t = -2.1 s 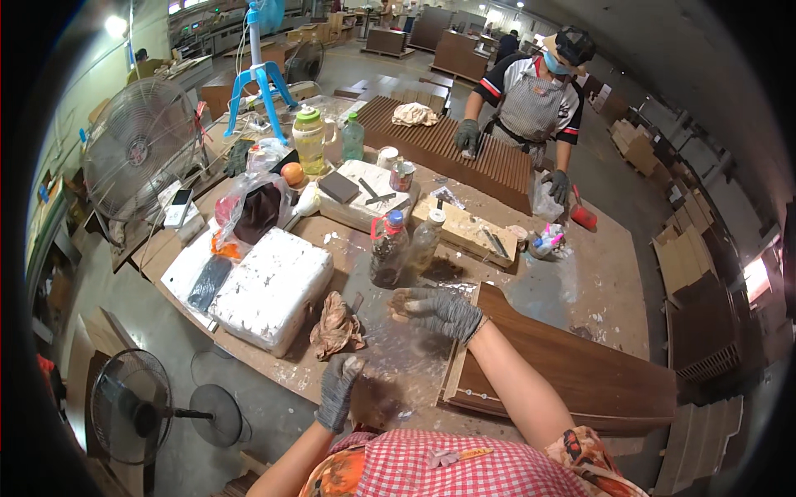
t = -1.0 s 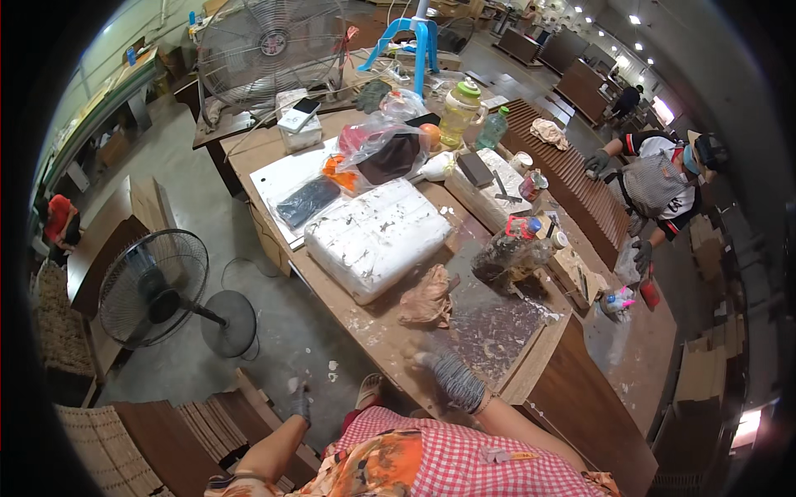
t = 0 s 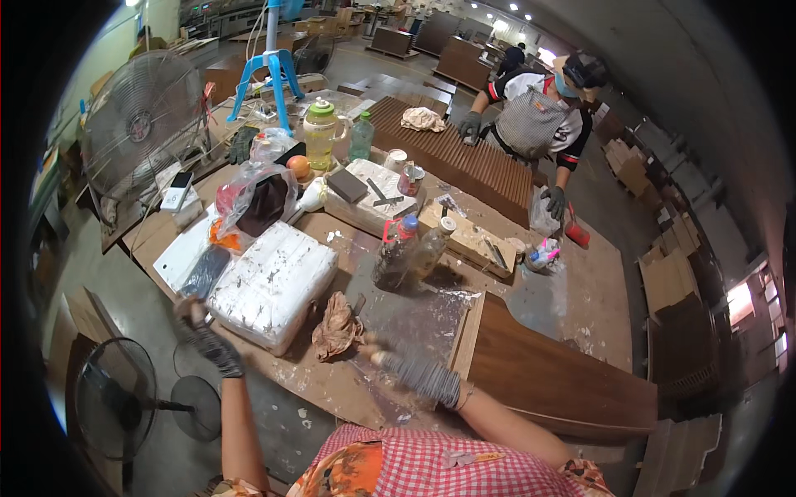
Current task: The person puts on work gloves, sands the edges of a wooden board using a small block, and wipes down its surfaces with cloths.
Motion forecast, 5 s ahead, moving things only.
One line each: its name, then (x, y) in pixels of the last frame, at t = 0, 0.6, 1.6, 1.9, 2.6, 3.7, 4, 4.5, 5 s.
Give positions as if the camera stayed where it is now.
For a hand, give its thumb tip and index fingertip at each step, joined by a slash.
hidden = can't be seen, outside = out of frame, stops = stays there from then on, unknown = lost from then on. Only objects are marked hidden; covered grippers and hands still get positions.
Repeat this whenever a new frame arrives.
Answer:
small sanding block: hidden (355, 367) (347, 367) (352, 363) (344, 360) (369, 364) (370, 362) (364, 360) (367, 317)
plastic bottle with blue cap and red handle: (396, 253) (403, 260) (359, 232) stops
thin metal scraper blade: (358, 302) hidden hidden hidden hidden hidden hidden hidden (405, 277)
left hand: (198, 308)/(191, 298) (367, 372)/(362, 357) (356, 374)/(352, 363) (362, 372)/(353, 346) (354, 368)/(336, 344) (371, 379)/(368, 351) (372, 377)/(368, 353) (371, 376)/(365, 352) (375, 332)/(367, 311)
right hand: (375, 353)/(369, 336) (404, 234)/(411, 233) (358, 204)/(369, 193) (363, 217)/(380, 194) (357, 304)/(358, 304) (402, 271)/(404, 271) (399, 273)/(399, 271) (394, 265)/(396, 262) (415, 274)/(413, 278)

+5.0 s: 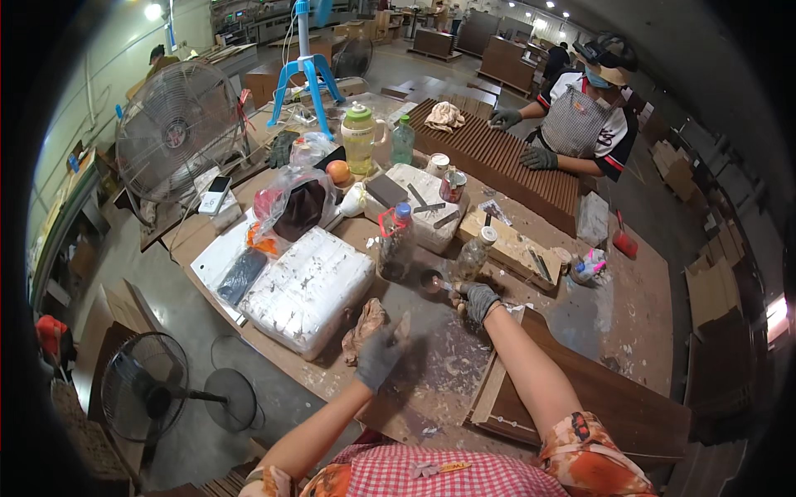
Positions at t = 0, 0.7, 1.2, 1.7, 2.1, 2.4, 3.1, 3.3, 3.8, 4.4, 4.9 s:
small sanding block: (402, 327) (410, 305) (404, 307) (409, 324) (401, 319) (401, 319) (396, 314) (395, 314) (394, 316) (382, 312) (397, 314)
thin metal scraper blade: (445, 286) (434, 295) (432, 302) (434, 315) (425, 307) (427, 310) (420, 311) (392, 332) (428, 305) hidden hidden
left hand: (408, 343)/(402, 321) (418, 316)/(412, 307) (399, 314)/(402, 320) (388, 315)/(411, 323) (382, 317)/(404, 319) (385, 315)/(401, 314) (379, 314)/(395, 302) (377, 316)/(391, 303) (374, 315)/(389, 310) (370, 317)/(373, 309) (399, 318)/(396, 302)
right hand: (454, 284)/(452, 289) (434, 316)/(432, 304) (449, 311)/(442, 305) (444, 323)/(438, 313) (441, 321)/(435, 309) (433, 322)/(429, 312) (422, 325)/(419, 313) (413, 339)/(411, 329) (443, 319)/(435, 314) (423, 323)/(421, 313) (434, 283)/(434, 280)

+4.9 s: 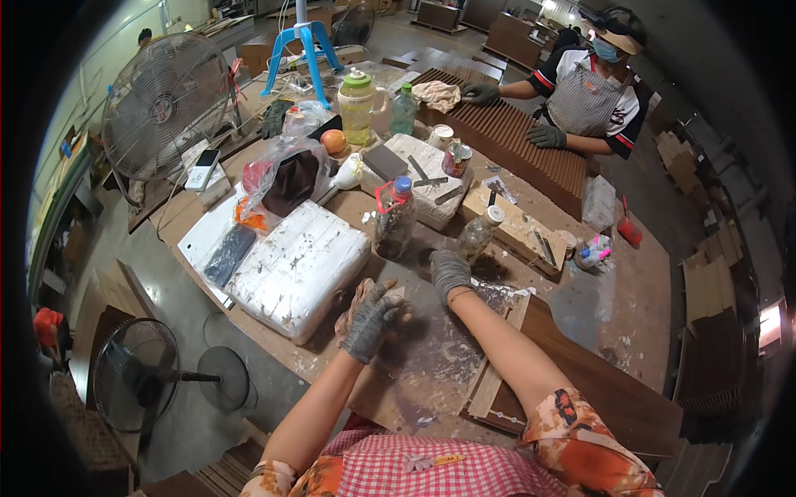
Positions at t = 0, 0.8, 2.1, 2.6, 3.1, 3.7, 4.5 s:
small sanding block: (394, 296) (411, 261) (409, 278) (421, 257) hidden hidden (408, 255)
thin metal scraper blade: hidden (444, 258) (426, 275) (484, 275) stops
left hand: (397, 300)/(393, 282) (415, 272)/(410, 259) (421, 289)/(413, 276) (424, 261)/(424, 252) (430, 266)/(425, 258) (410, 249)/(402, 242) (412, 253)/(413, 251)
right hand: (434, 262)/(435, 258) (453, 258)/(450, 257) (432, 274)/(429, 272) (499, 284)/(494, 280) (494, 289)/(488, 282) stops

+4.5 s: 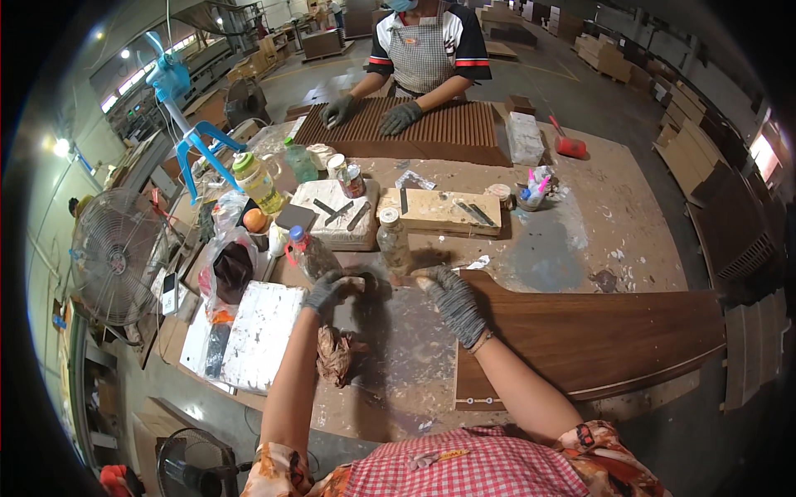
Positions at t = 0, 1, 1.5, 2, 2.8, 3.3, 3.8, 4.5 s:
small sanding block: (354, 285) (338, 297) (329, 303) (305, 320) (304, 328) (318, 322) (356, 317) (536, 308)
left hand: (356, 281)/(359, 278) (346, 285)/(348, 280) (327, 302)/(335, 297) (306, 322)/(311, 312) (294, 334)/(303, 325) (314, 332)/(324, 323) (347, 332)/(363, 328) (403, 262)/(412, 257)
right hand: (425, 281)/(422, 279) (424, 283)/(421, 279) (393, 294)/(387, 287) (392, 294)/(386, 290) (383, 305)/(366, 307) (337, 329)/(330, 318) (361, 328)/(360, 329) (536, 318)/(528, 308)

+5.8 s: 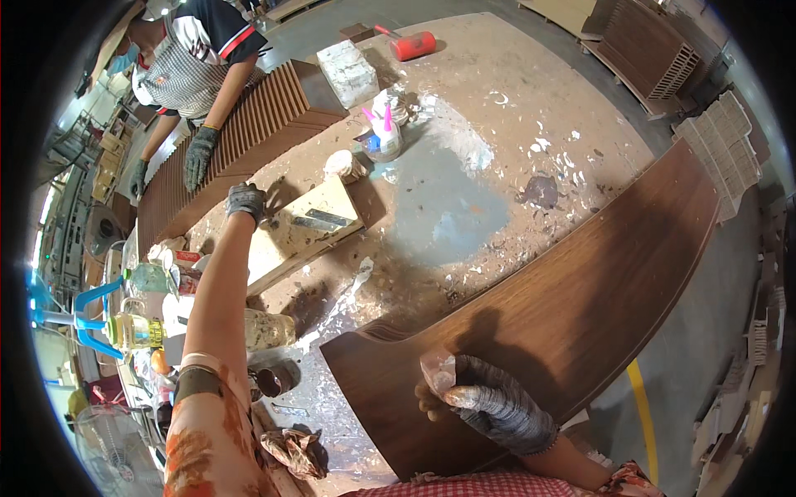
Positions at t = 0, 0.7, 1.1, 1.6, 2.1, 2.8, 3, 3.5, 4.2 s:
small sanding block: (438, 370) (420, 340) (344, 383) (345, 389) (345, 395) (341, 403) (340, 419) (311, 437) (326, 450)
stained plastic sheet: hidden (300, 340) (314, 408) (295, 429) (287, 408) (306, 422) (320, 435) (315, 450) (342, 471)
left hand: (261, 211)/(257, 202) (240, 351)/(240, 318) (276, 429)/(267, 408) (278, 460)/(296, 450) (268, 447)/(287, 441) (273, 454)/(247, 423) (274, 447)/(220, 419) (303, 466)/(296, 446) (311, 464)/(319, 458)
right hand: (454, 395)/(429, 372) (397, 376)/(399, 372) (323, 413)/(331, 405) (304, 474)/(291, 440) (317, 429)/(314, 386) (317, 425)/(343, 421) (325, 451)/(341, 430) (315, 461)/(306, 429) (323, 453)/(317, 438)

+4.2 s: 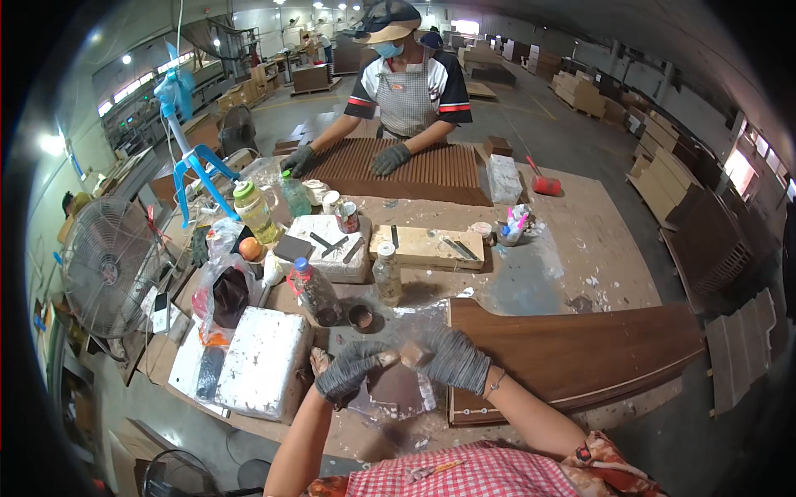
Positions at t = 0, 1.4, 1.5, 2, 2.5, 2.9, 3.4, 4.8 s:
small sanding block: (412, 354) (463, 369) (495, 353) (530, 347) (527, 361) (537, 357) (437, 411) hidden
stained plastic sheet: (396, 386) (428, 370) (457, 354) (500, 345) (500, 359) (507, 356) (413, 394) (380, 376)
small torn scrap of stained plastic: hidden (361, 339) (365, 340) (430, 212) (396, 208) (417, 216) stops
left hand: (392, 358)/(393, 363) (341, 323)/(348, 321) (341, 324)/(347, 321) (435, 201)/(435, 201) (407, 215)/(399, 214) (429, 200)/(426, 206) (398, 363)/(405, 365) (395, 404)/(392, 387)
right hand: (410, 354)/(411, 343) (437, 375)/(452, 368) (461, 359)/(471, 350) (511, 346)/(508, 353) (504, 359)/(496, 362) (507, 356)/(500, 362) (433, 402)/(420, 388) (366, 344)/(368, 335)

